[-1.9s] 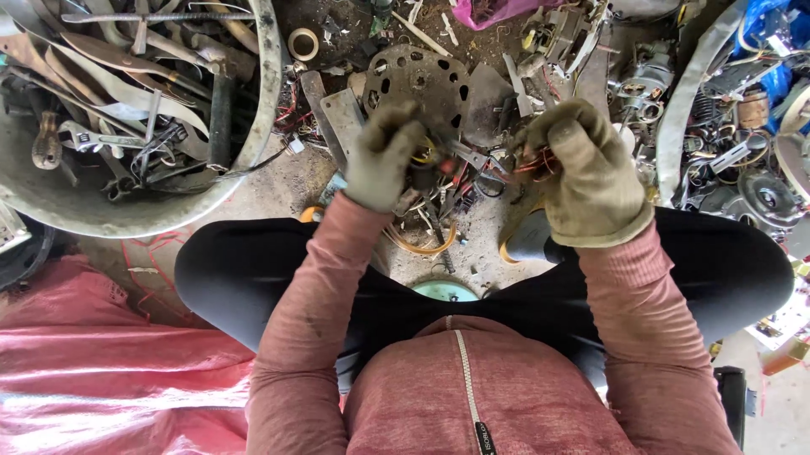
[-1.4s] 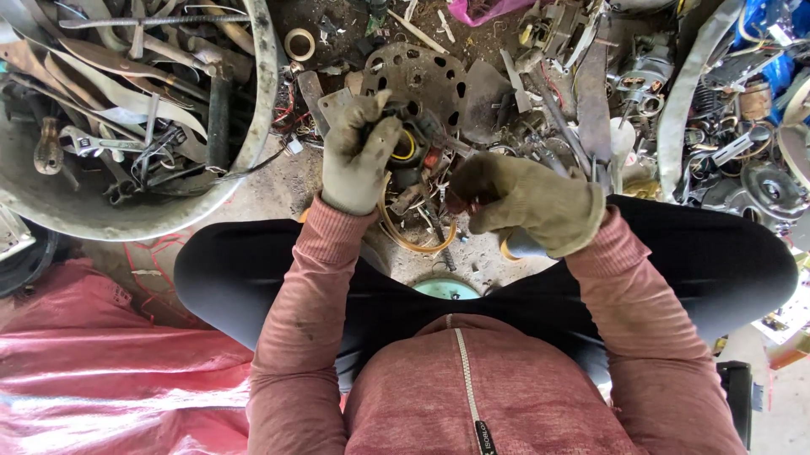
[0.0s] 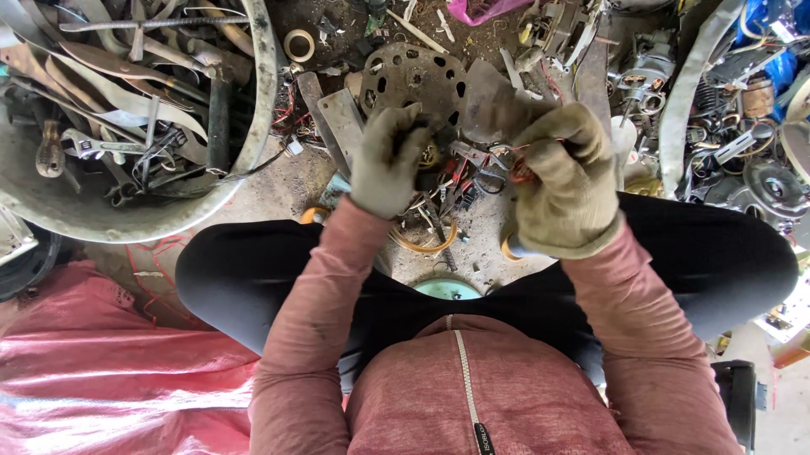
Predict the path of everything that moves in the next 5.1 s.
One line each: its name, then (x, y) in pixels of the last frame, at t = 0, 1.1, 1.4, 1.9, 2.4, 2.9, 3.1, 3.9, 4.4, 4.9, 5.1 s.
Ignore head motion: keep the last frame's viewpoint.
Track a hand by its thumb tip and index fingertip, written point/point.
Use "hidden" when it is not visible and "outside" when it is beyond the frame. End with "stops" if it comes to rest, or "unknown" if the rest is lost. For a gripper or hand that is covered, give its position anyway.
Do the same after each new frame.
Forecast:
black motor part with yellow ring: (428, 152) (430, 150) (411, 135) (435, 154) (394, 125) (396, 128) (409, 138) (433, 160) (404, 146) (386, 123) (410, 146)
bundle of copper wire: (523, 168) hidden hidden (509, 139) (459, 173) (448, 179) (459, 179) (509, 100) stops
left hand: (419, 131)/(413, 133) (415, 134)/(411, 131) (389, 115)/(395, 111) (421, 130)/(424, 131) (368, 108)/(371, 107) (367, 114)/(366, 100) (387, 118)/(385, 114) (417, 135)/(421, 138) (385, 123)/(397, 115) (359, 104)/(358, 103) (391, 127)/(394, 123)
right hand: (545, 159)/(526, 147) (484, 132)/(482, 112) (467, 181)/(455, 170) (537, 141)/(546, 131) (497, 175)/(500, 190) (462, 204)/(460, 176) (459, 198)/(461, 191) (535, 100)/(546, 101) (522, 156)/(514, 151) (505, 232)/(490, 224) (534, 122)/(537, 124)

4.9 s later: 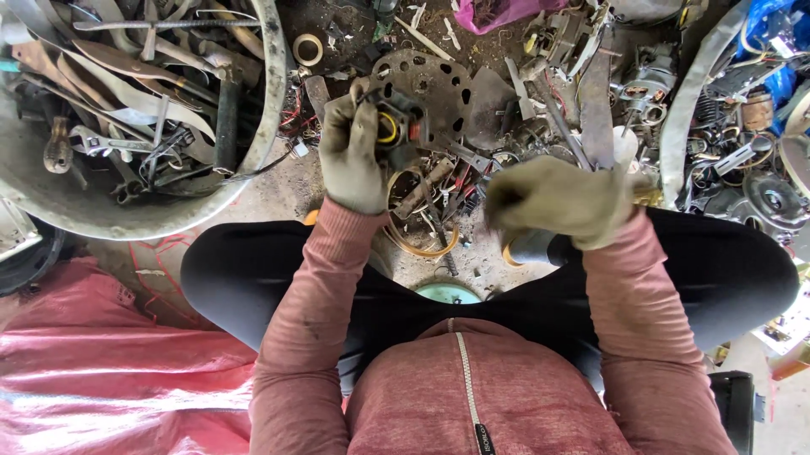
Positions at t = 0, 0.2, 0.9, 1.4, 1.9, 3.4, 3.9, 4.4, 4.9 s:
black motor part with yellow ring: (392, 128) (416, 151) (426, 146) (434, 172) (417, 156) (427, 159) (429, 156) (400, 135) (423, 161)
bundle of copper wire: (510, 110) (511, 109) (526, 239) (526, 92) (545, 70) (575, 99) (505, 104) (458, 203) (523, 95)
left hand: (365, 108)/(365, 108) (397, 132)/(400, 127) (413, 130)/(411, 115) (421, 152)/(430, 137) (400, 135)/(404, 127) (416, 141)/(419, 132) (413, 137)/(408, 148) (372, 120)/(368, 124) (407, 139)/(416, 129)
right hand: (509, 236)/(494, 228) (538, 128)/(541, 130) (579, 202)/(577, 199) (521, 108)/(522, 105) (568, 98)/(575, 89) (615, 103)/(610, 112) (513, 120)/(512, 117) (493, 205)/(492, 198) (546, 104)/(552, 118)

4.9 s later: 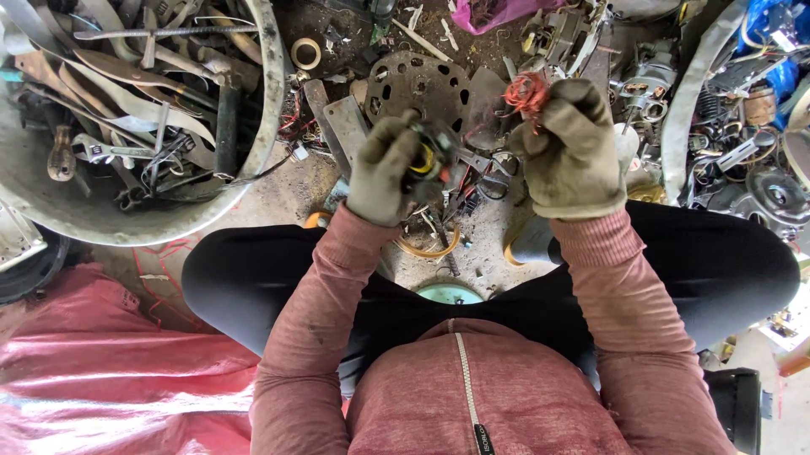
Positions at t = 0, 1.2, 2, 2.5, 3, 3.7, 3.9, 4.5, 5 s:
black motor part with yellow ring: (427, 159) (390, 135) (421, 155) (404, 135) (408, 128) (435, 138) (476, 150) (475, 172) (445, 154)
bundle of copper wire: (526, 92) (480, 149) (529, 88) hidden hidden (516, 145) (557, 78) (573, 117) (550, 157)
left hand: (410, 137)/(419, 127) (360, 120)/(360, 116) (403, 137)/(404, 130) (379, 116)/(380, 118) (381, 115)/(376, 96) (403, 115)/(410, 98) (455, 134)/(458, 121) (458, 150)/(461, 141) (418, 136)/(418, 138)
right hand: (550, 101)/(555, 115) (489, 186)/(487, 159) (527, 110)/(530, 102) (489, 181)/(478, 171) (510, 241)/(492, 236) (531, 157)/(519, 141) (557, 108)/(554, 103) (606, 135)/(619, 134) (552, 200)/(547, 197)

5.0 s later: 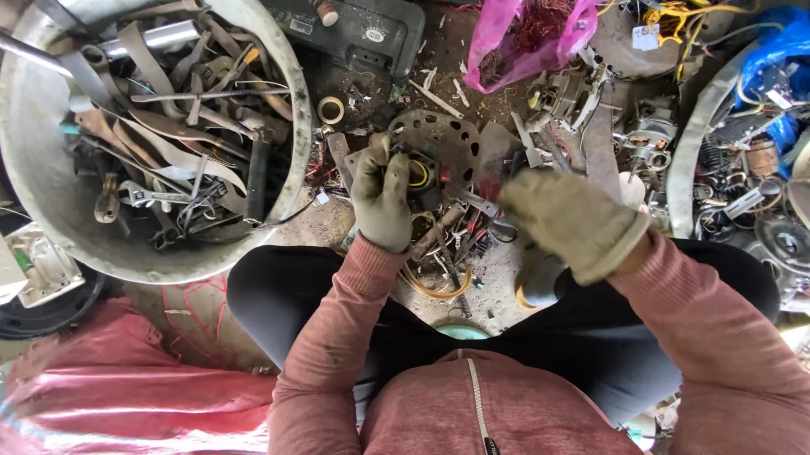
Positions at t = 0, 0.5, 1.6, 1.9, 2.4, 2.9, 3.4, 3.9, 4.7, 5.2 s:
black motor part with yellow ring: (420, 174) (428, 179) (430, 195) (428, 181) (423, 187) (420, 186) (420, 190) (448, 198) (443, 205) (437, 199)
bundle of copper wire: (506, 171) (520, 272) (504, 107) (505, 209) (509, 126) (496, 175) (499, 192) (522, 150) (546, 131) (618, 146)
left hand: (395, 160)/(395, 161) (410, 165)/(405, 172) (410, 179)/(407, 178) (408, 164)/(408, 161) (403, 169)/(403, 167) (398, 168)/(392, 170) (398, 171)/(405, 162) (430, 177)/(436, 166) (432, 187)/(435, 181) (423, 178)/(426, 171)
right hand: (512, 208)/(507, 206) (540, 256)/(534, 251) (564, 131)/(545, 136) (560, 198)/(558, 199) (534, 144)/(532, 141) (519, 186)/(506, 152) (563, 151)/(536, 124) (517, 183)/(509, 147) (546, 138)/(537, 133) (659, 148)/(610, 154)

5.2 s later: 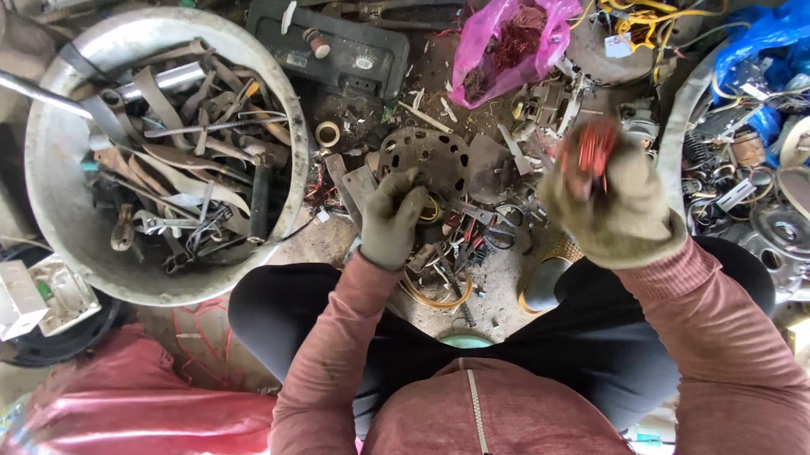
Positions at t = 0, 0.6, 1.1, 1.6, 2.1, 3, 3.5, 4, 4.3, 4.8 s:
black motor part with yellow ring: (429, 209) (413, 202) (433, 200) (434, 215) (387, 179) (393, 180) (426, 207) (402, 184) (435, 208) (425, 196)
bundle of copper wire: (591, 149) (507, 159) (517, 268) (508, 112) (470, 232) (450, 254) (468, 200) (472, 240) (491, 155) (482, 182)
left hand: (415, 189)/(418, 183) (391, 187)/(390, 196) (420, 180)/(421, 174) (418, 198)/(418, 198) (364, 169)/(365, 168) (369, 169)/(369, 172) (404, 190)/(401, 195) (383, 173)/(384, 172) (414, 191)/(412, 188) (411, 183)/(408, 169)
right hand: (628, 150)/(585, 158) (538, 192)/(523, 170) (509, 265)/(505, 264) (521, 141)/(513, 117) (487, 246)/(491, 233) (496, 291)/(441, 202) (477, 229)/(466, 208) (491, 263)/(475, 250) (495, 178)/(511, 170) (510, 211)/(484, 188)

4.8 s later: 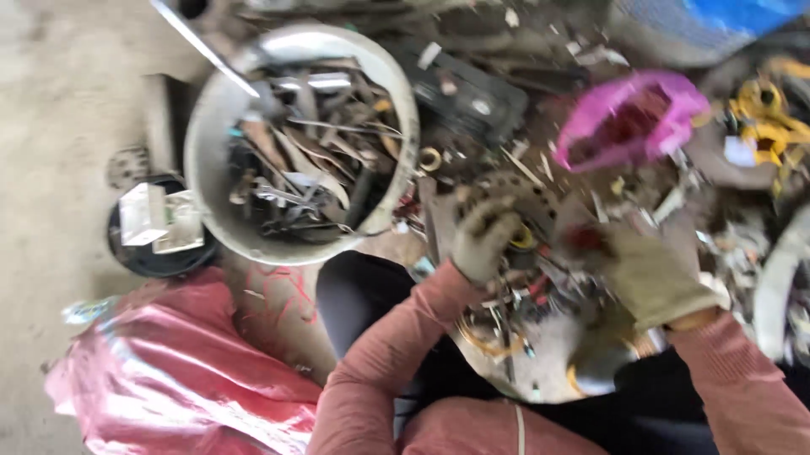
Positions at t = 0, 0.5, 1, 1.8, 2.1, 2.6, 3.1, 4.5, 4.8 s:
black motor part with yellow ring: (520, 236) (504, 219) (536, 242) (520, 239) (532, 245) (526, 234) (529, 228) (510, 234) (533, 251)
bundle of copper wire: (583, 239) (558, 277) (594, 326) (581, 266) (582, 260) (569, 289) (573, 234) (572, 267) (606, 231)
left hand: (511, 221)/(512, 207) (492, 207)/(492, 208) (528, 225)/(527, 227) (508, 218)/(512, 211) (518, 224)/(520, 223) (516, 226)/(508, 208) (523, 217)/(516, 214) (495, 215)/(499, 211) (527, 236)/(527, 235)
right hand: (605, 275)/(585, 245) (594, 297)/(577, 277) (616, 321)/(606, 323) (609, 300)/(609, 296) (602, 258)/(590, 261) (579, 314)/(566, 240) (566, 250)/(562, 238) (579, 287)/(579, 276) (643, 239)/(632, 234)

